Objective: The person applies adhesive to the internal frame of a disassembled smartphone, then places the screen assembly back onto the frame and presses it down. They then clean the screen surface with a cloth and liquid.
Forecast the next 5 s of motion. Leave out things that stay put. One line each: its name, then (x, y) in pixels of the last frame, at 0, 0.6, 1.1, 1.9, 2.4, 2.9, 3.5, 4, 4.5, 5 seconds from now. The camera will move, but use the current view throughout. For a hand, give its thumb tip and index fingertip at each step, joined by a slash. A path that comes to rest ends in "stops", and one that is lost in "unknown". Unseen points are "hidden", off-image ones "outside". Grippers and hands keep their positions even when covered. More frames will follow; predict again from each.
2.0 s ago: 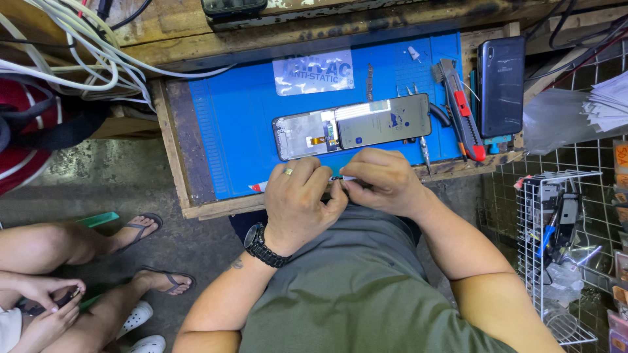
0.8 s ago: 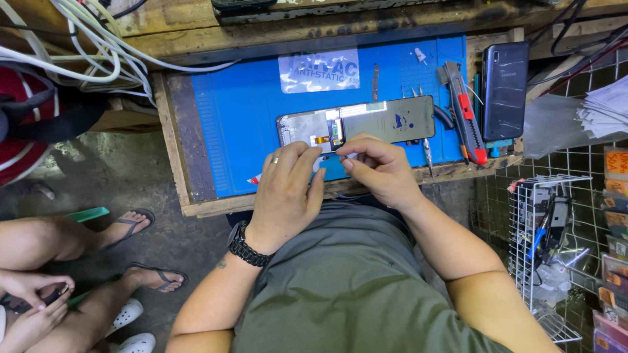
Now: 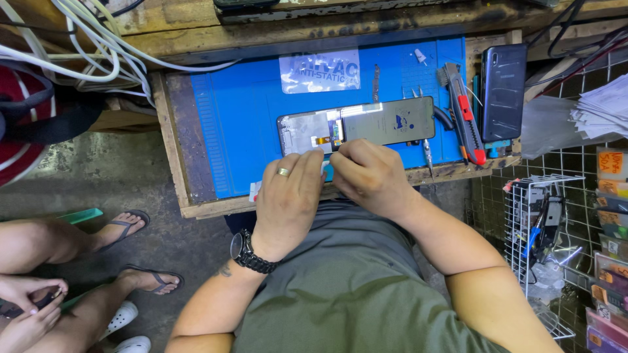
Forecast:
red and white glue tube: (280, 182) (282, 186) (282, 187) (282, 187) (283, 187) (282, 186) (265, 185) (299, 171) (310, 170) (310, 164)
small white glue cap: hidden hidden hidden hidden hidden hidden hidden (357, 167) (387, 200) (419, 212)
left hand: (322, 177)/(320, 150) (318, 176)/(317, 152) (320, 175)/(321, 156) (320, 175)/(321, 156) (319, 174)/(320, 157) (318, 175)/(319, 158) (301, 164)/(297, 152) (313, 176)/(300, 155) (324, 178)/(313, 151) (320, 171)/(310, 148)
right hand: (337, 170)/(334, 159) (331, 161)/(333, 153) (336, 157)/(337, 153) (335, 157)/(336, 153) (335, 157)/(335, 153) (336, 155)/(335, 151) (355, 142)/(355, 136) (349, 165)/(349, 161) (376, 201)/(377, 199) (411, 219)/(412, 216)

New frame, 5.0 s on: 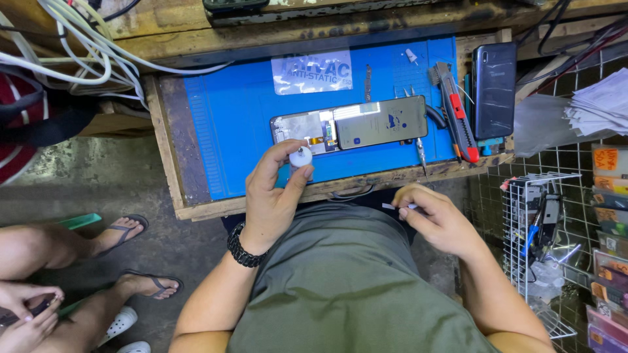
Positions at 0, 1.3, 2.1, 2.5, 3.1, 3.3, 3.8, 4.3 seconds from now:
red and white glue tube: (299, 160) (270, 167) (357, 177) (330, 140) (309, 134) stops
small white glue cap: (411, 206) hidden hidden hidden (361, 153) stops
left hand: (309, 167)/(299, 144) (268, 172)/(247, 151) (322, 185)/(307, 157) (274, 169)/(255, 136) stops
right hand: (403, 213)/(405, 210) (369, 178)/(361, 167) (355, 189)/(360, 159) (320, 147)/(323, 130) (304, 141)/(308, 129) stops

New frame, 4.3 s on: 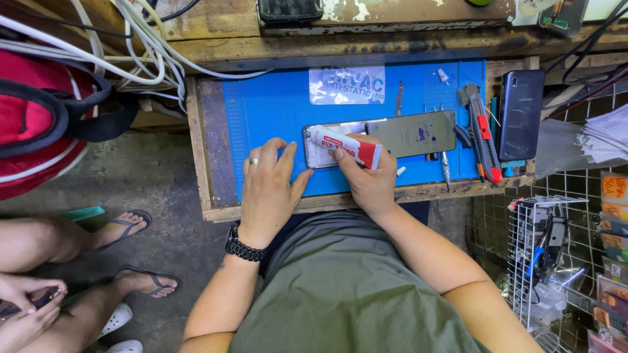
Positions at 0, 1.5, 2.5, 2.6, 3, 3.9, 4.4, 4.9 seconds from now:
red and white glue tube: (345, 145) (346, 150) (349, 159) (350, 160) (350, 165) (352, 170) stops
right hand: (340, 151)/(344, 141) (341, 155)/(343, 146) (342, 163)/(343, 156) (342, 164)/(342, 157) (343, 168)/(344, 160) (345, 175)/(347, 168) stops

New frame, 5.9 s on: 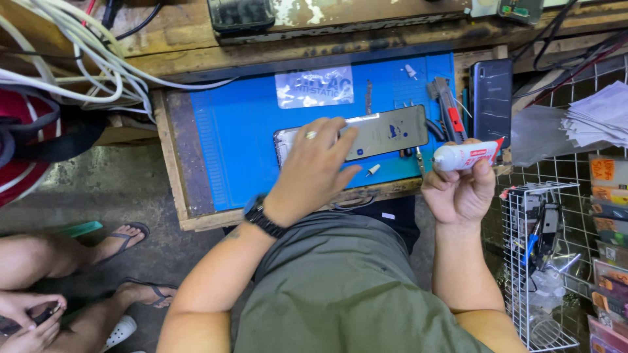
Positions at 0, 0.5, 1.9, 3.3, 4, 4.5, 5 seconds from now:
red and white glue tube: (467, 155) (471, 163) (371, 136) (332, 142) (342, 140) (350, 139) (358, 137)
phone screen assembly with green film: (383, 132) (408, 125) (290, 159) (262, 168) stops
left hand: (355, 172)/(353, 129) (383, 156)/(404, 107) (307, 185)/(284, 115) (286, 192)/(252, 129) stops
right hand: (484, 167)/(469, 151) (490, 168)/(474, 156) (371, 142)/(373, 129) (329, 148)/(335, 137) (338, 145)/(344, 136) (346, 143)/(351, 135) (354, 142)/(359, 133)

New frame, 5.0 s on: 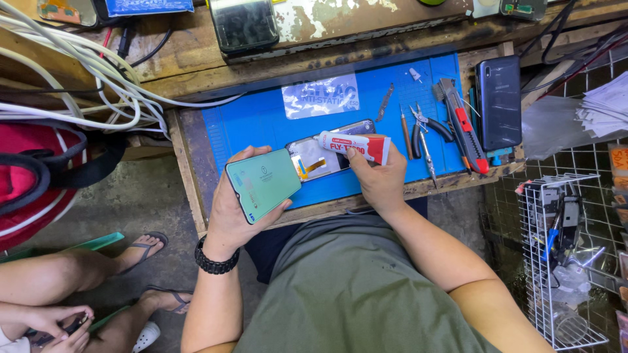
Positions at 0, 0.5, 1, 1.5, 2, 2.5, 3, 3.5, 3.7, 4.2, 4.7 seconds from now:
red and white glue tube: (354, 145) (364, 142) (357, 145) (360, 144) (364, 144) (369, 143) (370, 143) (371, 141) (373, 142) (381, 141) (387, 140)
right hand: (351, 150)/(355, 141) (361, 146)/(365, 138) (351, 147)/(356, 140) (355, 148)/(361, 139) (360, 148)/(366, 139) (367, 146)/(373, 138) (368, 147)/(375, 139) (369, 146)/(375, 137) (370, 146)/(377, 138) (376, 144)/(383, 137) (384, 143)/(391, 137)

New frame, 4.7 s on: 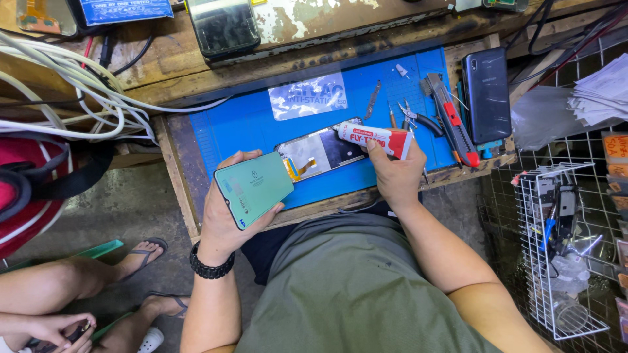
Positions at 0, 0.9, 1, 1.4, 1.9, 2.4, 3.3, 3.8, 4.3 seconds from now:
red and white glue tube: (375, 138) (389, 134) (390, 134) (398, 133) (388, 133) (393, 133) (400, 133) stops
right hand: (371, 141)/(379, 135) (385, 137)/(392, 132) (386, 137)/(393, 131) (393, 136)/(398, 129) (385, 137)/(393, 130) (389, 136)/(395, 129) (396, 135)/(402, 128) stops

